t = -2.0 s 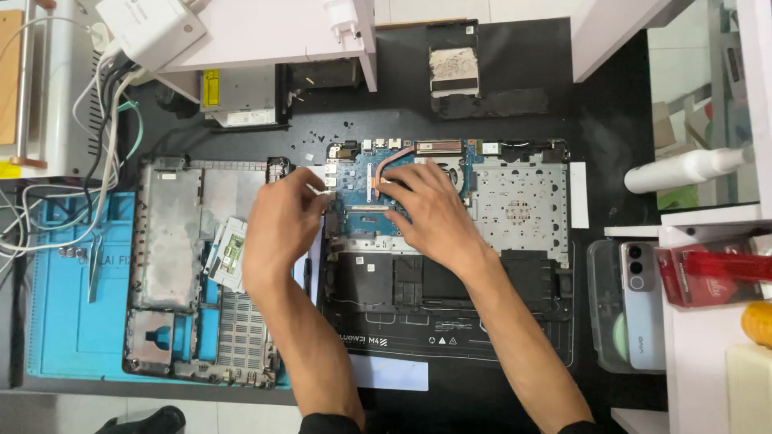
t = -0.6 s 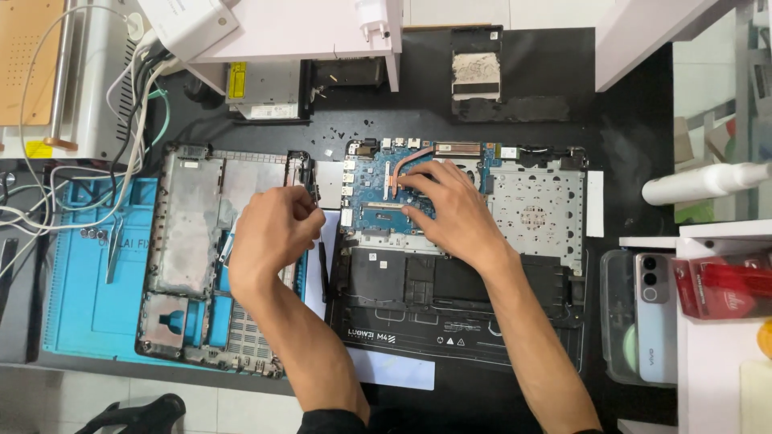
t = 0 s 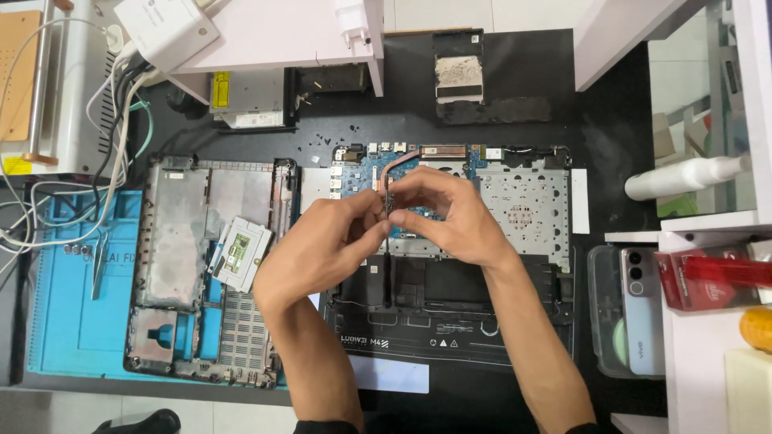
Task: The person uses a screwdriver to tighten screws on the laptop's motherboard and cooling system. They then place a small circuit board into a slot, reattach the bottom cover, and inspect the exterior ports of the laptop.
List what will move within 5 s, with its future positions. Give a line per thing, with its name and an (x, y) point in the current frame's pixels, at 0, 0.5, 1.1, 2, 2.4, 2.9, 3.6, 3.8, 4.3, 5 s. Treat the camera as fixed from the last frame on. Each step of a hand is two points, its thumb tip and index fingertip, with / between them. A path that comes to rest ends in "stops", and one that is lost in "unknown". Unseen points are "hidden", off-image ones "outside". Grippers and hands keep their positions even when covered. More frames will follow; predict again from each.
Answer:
black-handled precision screwdriver: (387, 256) (375, 207) (366, 190) (356, 189) (358, 189) (358, 190) (336, 190) (338, 191) (343, 192) (338, 176)
left hand: (389, 228)/(375, 230) (392, 212)/(382, 206) (359, 198)/(357, 187) (350, 198)/(348, 180) (351, 199)/(352, 180) (350, 199)/(350, 181) (327, 198)/(326, 182) (329, 200)/(328, 185) (335, 201)/(333, 183) (312, 179)/(301, 167)
right hand: (395, 220)/(388, 194) (402, 210)/(406, 190) (438, 182)/(443, 157) (435, 185)/(436, 170) (429, 193)/(428, 173) (433, 180)/(433, 171) (456, 162)/(461, 152) (456, 161)/(460, 152) (448, 177)/(452, 164) (444, 171)/(451, 159)

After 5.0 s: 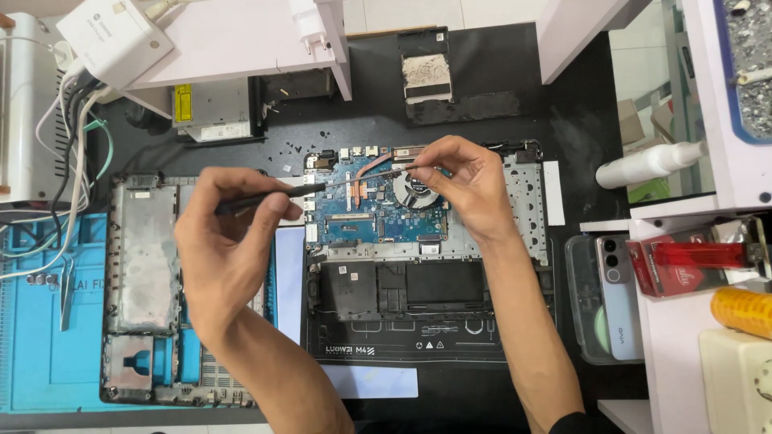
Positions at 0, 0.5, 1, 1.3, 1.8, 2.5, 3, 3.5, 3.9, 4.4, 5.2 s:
black-handled precision screwdriver: (306, 189) (310, 182) (330, 172) (330, 170) (341, 173) (347, 175) (346, 182) (354, 177) hidden hidden hidden
left hand: (279, 194)/(267, 183) (266, 165)/(260, 157) (311, 157)/(300, 142) (313, 156)/(303, 143) (336, 160)/(320, 151) (335, 171)/(335, 140) (333, 181)/(339, 156) (332, 179)/(339, 157) (343, 191)/(359, 162) (347, 190)/(347, 164) (348, 191)/(347, 175)
right hand: (416, 175)/(421, 163) (396, 192)/(394, 165) (398, 193)/(395, 161) (397, 193)/(394, 162) (397, 190)/(394, 163) (395, 186)/(394, 163) stops

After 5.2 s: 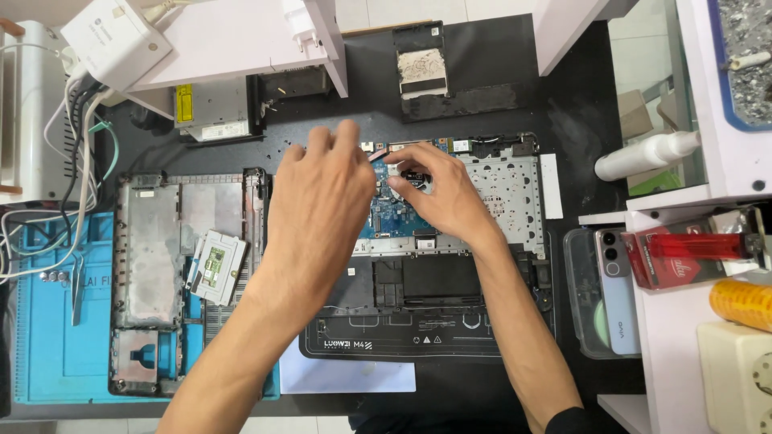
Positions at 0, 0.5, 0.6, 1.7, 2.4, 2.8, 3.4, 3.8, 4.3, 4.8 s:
black-handled precision screwdriver: hidden hidden hidden hidden hidden (320, 168) (304, 183) (299, 188) (297, 190) (289, 187)
left hand: (340, 186)/(339, 171) (362, 190)/(365, 165) (362, 186)/(365, 159) (361, 185)/(359, 167) (337, 183)/(336, 168) (313, 162)/(297, 168) (290, 181)/(280, 177) (278, 174)/(275, 195) (275, 176)/(273, 194) (265, 177)/(263, 189)
right hand: (386, 181)/(389, 159) (391, 183)/(391, 157) (393, 184)/(393, 158) (390, 185)/(388, 159) (386, 183)/(388, 161) (392, 185)/(388, 159) (394, 183)/(391, 167) (391, 189)/(390, 172) (390, 196)/(390, 184) (405, 171)/(406, 168)

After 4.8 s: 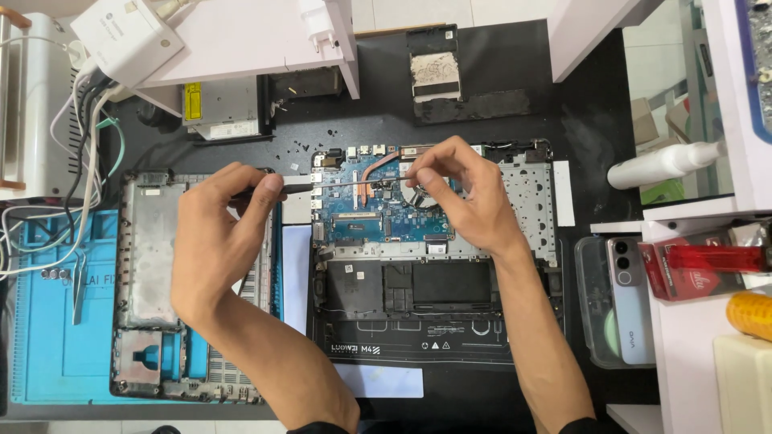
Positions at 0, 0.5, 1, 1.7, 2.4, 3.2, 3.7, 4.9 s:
black-handled precision screwdriver: (302, 187) (291, 189) (296, 191) (288, 180) (304, 178) (324, 177) (323, 184) (340, 199)
left hand: (278, 177)/(275, 189) (265, 182)/(261, 186) (275, 182)/(266, 185) (235, 166)/(234, 153) (291, 153)/(285, 155) (325, 152)/(306, 158) (318, 169)/(308, 165) (325, 196)/(309, 189)
right hand: (420, 173)/(421, 171) (409, 180)/(406, 172) (407, 184)/(410, 175) (395, 194)/(398, 184) (375, 221)/(361, 200) stops

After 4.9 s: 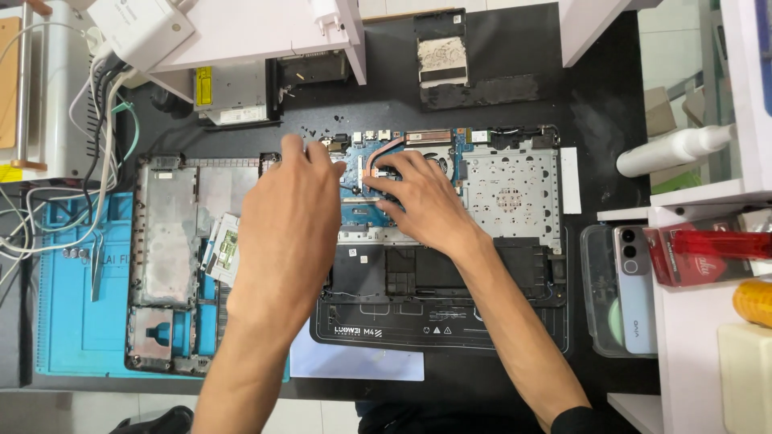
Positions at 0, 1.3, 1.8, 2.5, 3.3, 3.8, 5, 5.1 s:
black-handled precision screwdriver: (343, 183) hidden hidden hidden hidden hidden (304, 171) (303, 172)
left hand: (327, 180)/(312, 172) (328, 193)/(323, 171) (348, 195)/(346, 181) (342, 191)/(336, 185) (338, 195)/(333, 187) (342, 190)/(340, 184) (284, 156)/(279, 173) (286, 155)/(280, 176)
right hand: (379, 207)/(366, 181) (381, 207)/(369, 183) (381, 206)/(371, 181) (380, 208)/(369, 183) (381, 206)/(371, 182) (380, 207)/(372, 184) (398, 182)/(398, 164) (398, 182)/(400, 164)

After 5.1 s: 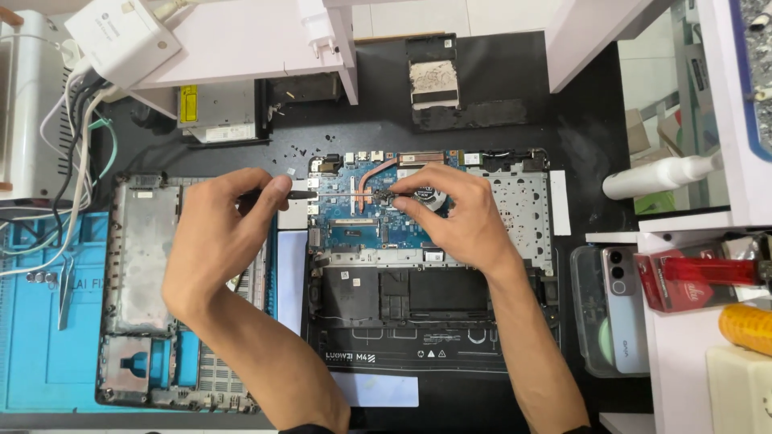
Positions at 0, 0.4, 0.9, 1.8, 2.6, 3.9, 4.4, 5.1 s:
black-handled precision screwdriver: (303, 194) (305, 201) (306, 204) (302, 201) (298, 195) (306, 189) (304, 164) (306, 152)
left hand: (287, 179)/(278, 199) (287, 182)/(281, 212) (287, 186)/(284, 216) (282, 186)/(277, 209) (280, 182)/(272, 200) (289, 181)/(278, 174) (273, 137)/(266, 134) (288, 127)/(278, 126)
right hand: (398, 205)/(400, 188) (397, 207)/(402, 187) (398, 204)/(404, 187) (407, 198)/(408, 187) (412, 188)/(412, 179) (403, 187)/(405, 179) (392, 193)/(389, 179) (389, 201)/(385, 179)

